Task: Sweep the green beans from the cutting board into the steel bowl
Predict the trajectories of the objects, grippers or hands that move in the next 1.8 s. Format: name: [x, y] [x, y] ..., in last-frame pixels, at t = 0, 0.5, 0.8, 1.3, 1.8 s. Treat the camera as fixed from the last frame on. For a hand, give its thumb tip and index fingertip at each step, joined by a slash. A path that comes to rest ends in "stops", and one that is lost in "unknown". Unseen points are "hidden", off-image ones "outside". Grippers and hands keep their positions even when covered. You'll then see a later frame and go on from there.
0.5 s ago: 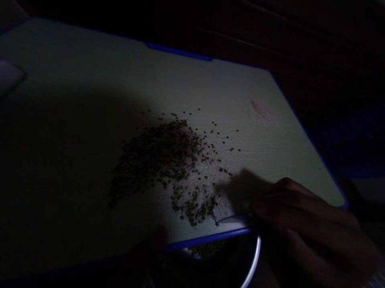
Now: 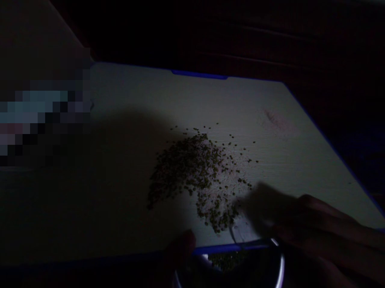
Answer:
small plastic scraper card: [253, 227] [281, 210] [284, 183] [290, 168] [285, 166]
steel bowl: [229, 270] [231, 272] [232, 273] [219, 276] [215, 252]
right hand: [308, 249]/[280, 236] [310, 204]/[307, 196] [318, 191]/[309, 169] [313, 172]/[300, 156] [310, 167]/[294, 157]

